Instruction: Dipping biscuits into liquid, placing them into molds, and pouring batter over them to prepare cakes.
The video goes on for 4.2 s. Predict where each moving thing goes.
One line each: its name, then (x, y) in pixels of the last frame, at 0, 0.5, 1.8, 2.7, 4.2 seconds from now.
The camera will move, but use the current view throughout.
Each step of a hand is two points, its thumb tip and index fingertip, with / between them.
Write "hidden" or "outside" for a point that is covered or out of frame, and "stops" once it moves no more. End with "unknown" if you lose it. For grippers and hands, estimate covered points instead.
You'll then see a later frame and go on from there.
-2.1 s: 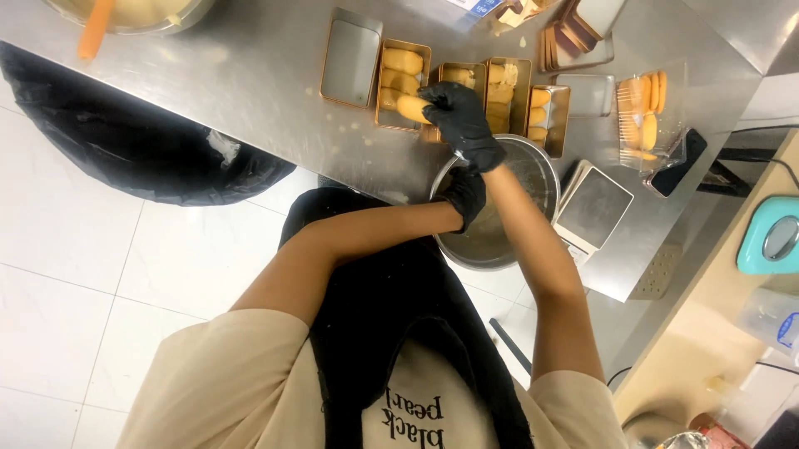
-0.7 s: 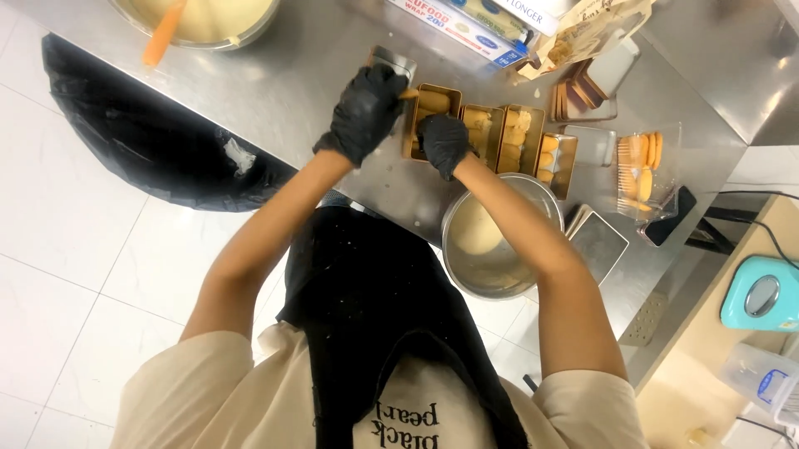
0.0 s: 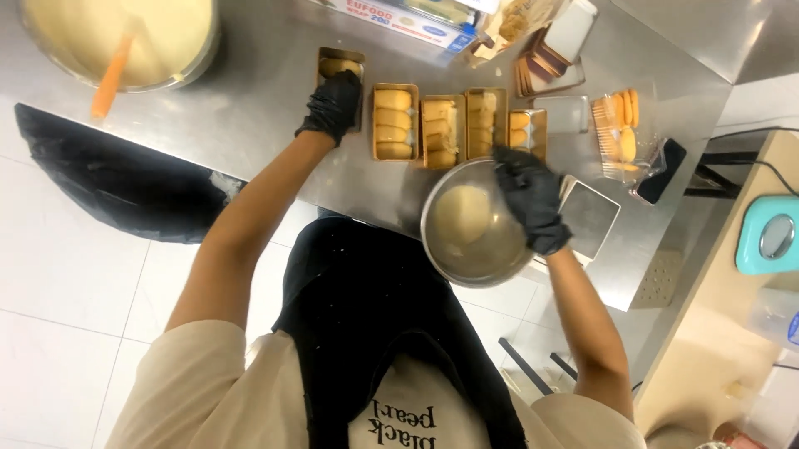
steel dipping bowl: (482, 222) (482, 222) (490, 215) (472, 213) (243, 152)
pair of ladyfinger biscuits: hidden (620, 97) (470, 205) (445, 194) (280, 138)
left hand: (352, 97)/(354, 84) (387, 134)/(382, 117) (433, 206)/(429, 195) (422, 208)/(411, 198) (203, 154)/(192, 144)
right hand: (499, 168)/(498, 151) (606, 105)/(628, 93) (490, 226)/(485, 186) (449, 205)/(442, 179) (288, 157)/(284, 140)

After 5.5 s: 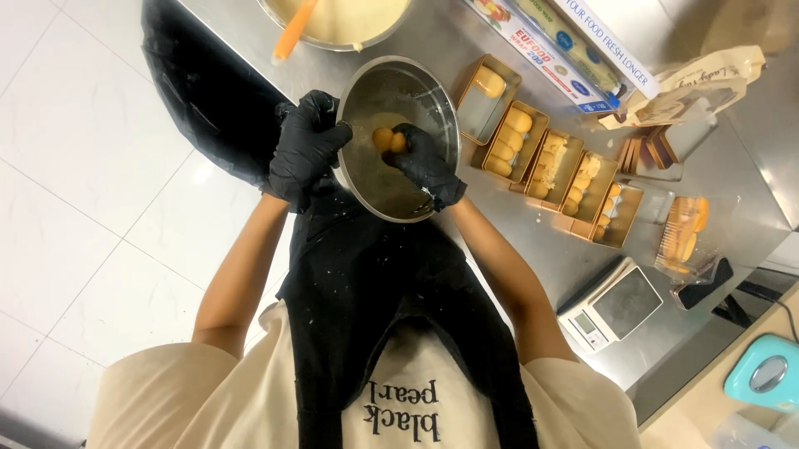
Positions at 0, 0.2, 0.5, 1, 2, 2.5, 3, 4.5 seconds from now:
pair of ladyfinger biscuits: (390, 140) (377, 156) (389, 177) (479, 97) hidden hidden (476, 90) (476, 104)
left hand: (347, 126)/(340, 114) (347, 128)/(341, 115) (347, 125)/(341, 113) (343, 128)/(336, 115) (340, 129)/(336, 116) (339, 130)/(335, 117) (339, 127)/(336, 114) (326, 125)/(322, 107)
right hand: (381, 156)/(385, 136) (375, 171)/(375, 152) (393, 188)/(388, 167) (475, 105)/(487, 86) (481, 93)/(486, 88) (478, 94)/(480, 86) (466, 103)/(475, 71) (517, 111)/(522, 99)

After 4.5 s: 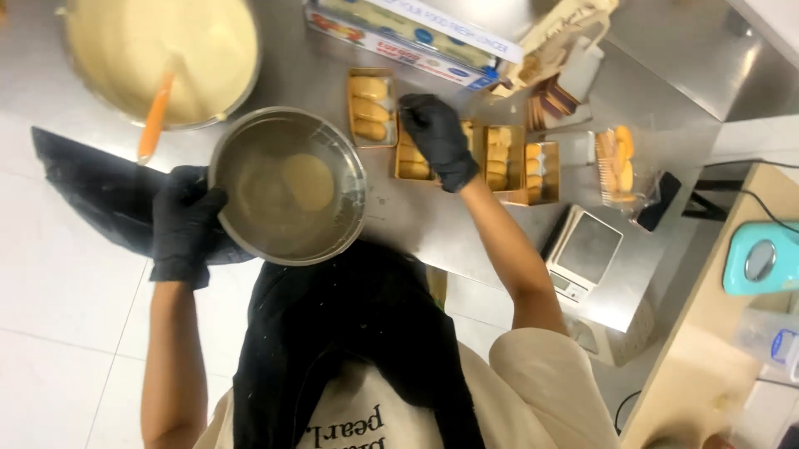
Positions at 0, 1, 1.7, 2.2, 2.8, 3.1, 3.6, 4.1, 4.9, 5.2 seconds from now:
steel dipping bowl: (288, 186) (281, 198) (204, 235) (52, 237) (3, 201) outside outside outside outside outside
ladyfinger biscuit: (623, 142) (626, 123) (191, 239) (50, 249) outside outside outside outside outside outside
left hand: (224, 195)/(213, 180) (228, 233)/(219, 210) (148, 271)/(132, 232) (32, 303)/outside outside outside outside outside outside outside
right hand: (404, 115)/(405, 102) (615, 139)/(630, 135) (225, 241)/(225, 208) (115, 242)/(106, 217) (97, 218)/(64, 189) (48, 203)/(20, 165) outside (6, 198)/outside outside outside

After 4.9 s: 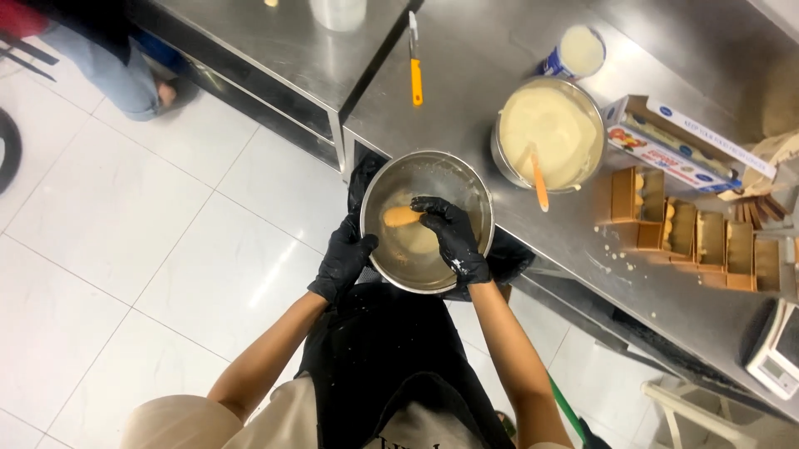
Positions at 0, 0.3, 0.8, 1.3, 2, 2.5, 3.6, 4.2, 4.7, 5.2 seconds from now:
steel dipping bowl: (426, 222) (410, 233) (378, 299) (343, 295) (321, 264) (402, 292) (559, 253) (573, 234) (577, 233) (585, 235)
ladyfinger biscuit: (402, 216) (393, 235) (370, 318) (319, 312) (297, 275) (396, 319) (668, 207) hidden hidden (638, 202)
left hand: (375, 237)/(369, 207) (357, 257)/(348, 218) (323, 329)/(317, 290) (281, 305)/(286, 264) (256, 261)/(272, 222) (345, 275)/(361, 252) (516, 261)/(513, 249) (544, 255)/(533, 234) (549, 252)/(536, 240) (558, 255)/(542, 247)
right hand: (423, 220)/(418, 204) (404, 234)/(405, 211) (375, 311)/(374, 293) (342, 308)/(349, 287) (329, 285)/(342, 271) (406, 330)/(422, 318) (659, 209)/(663, 197) (616, 214)/(610, 213) (617, 212)/(617, 205) (620, 208)/(618, 198)

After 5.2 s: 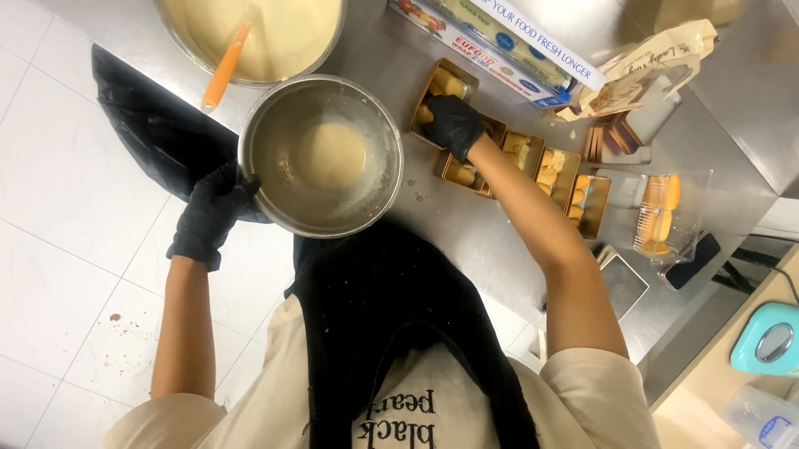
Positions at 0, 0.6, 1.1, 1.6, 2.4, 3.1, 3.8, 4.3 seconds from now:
steel dipping bowl: (321, 156) (320, 160) (322, 157) (320, 155) (319, 158) (322, 145) (334, 156) (343, 164)
ladyfinger biscuit: (426, 115) (420, 149) stops
left hand: (255, 181)/(253, 168) (253, 180)/(257, 180) (253, 177)/(259, 178) (256, 175)/(260, 177) (251, 176)/(257, 172) (258, 171)/(262, 172) (270, 196)/(260, 173) (458, 245)/(472, 235)
right hand: (427, 123)/(430, 109) (433, 120)/(440, 116) (428, 121)/(430, 112) (426, 120)/(428, 115) (421, 128)/(416, 123) (421, 187)/(423, 160) (446, 237)/(445, 212) (567, 262)/(551, 215)

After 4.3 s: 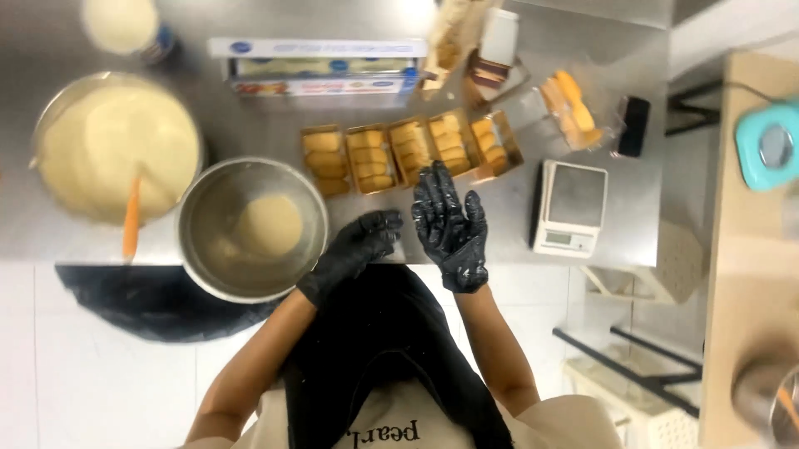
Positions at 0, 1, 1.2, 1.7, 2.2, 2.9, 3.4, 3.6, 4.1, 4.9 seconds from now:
left hand: (387, 236)/(397, 221) (394, 295)/(393, 276) (285, 408)/(291, 381) outside outside outside outside outside outside outside
right hand: (473, 193)/(442, 165) (503, 214)/(445, 190) (431, 264)/(373, 250) (350, 356)/(308, 386) outside outside outside outside outside outside

